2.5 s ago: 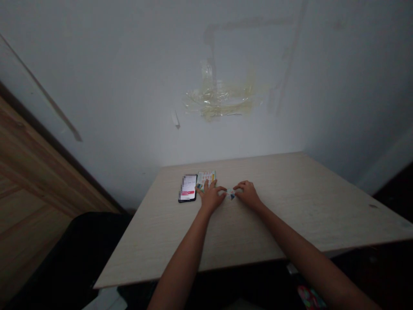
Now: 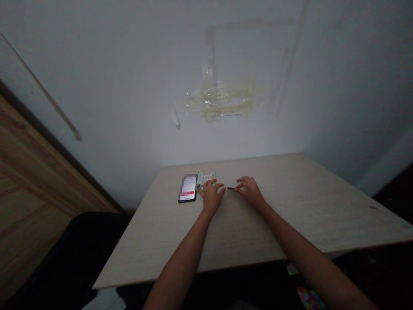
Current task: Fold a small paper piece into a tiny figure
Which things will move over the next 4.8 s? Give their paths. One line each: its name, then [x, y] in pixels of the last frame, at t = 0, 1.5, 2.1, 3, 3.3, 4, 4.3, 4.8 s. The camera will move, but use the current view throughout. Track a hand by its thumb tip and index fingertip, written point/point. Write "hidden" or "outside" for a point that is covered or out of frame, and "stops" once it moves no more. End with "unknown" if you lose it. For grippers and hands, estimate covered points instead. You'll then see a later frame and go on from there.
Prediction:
left hand: [223, 188]/[224, 185] [228, 195]/[228, 188] [229, 196]/[229, 190] [229, 198]/[229, 192] [227, 196]/[228, 192] [224, 194]/[225, 194] stops

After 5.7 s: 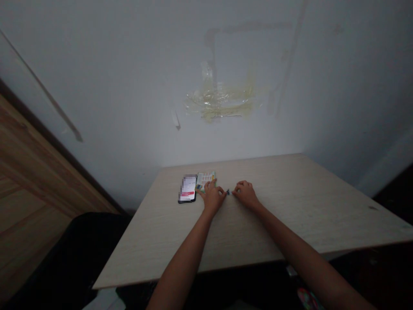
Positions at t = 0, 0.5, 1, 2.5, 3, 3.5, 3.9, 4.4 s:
left hand: [226, 192]/[224, 194] [226, 193]/[224, 195] [226, 193]/[224, 193] [226, 199]/[230, 194] stops

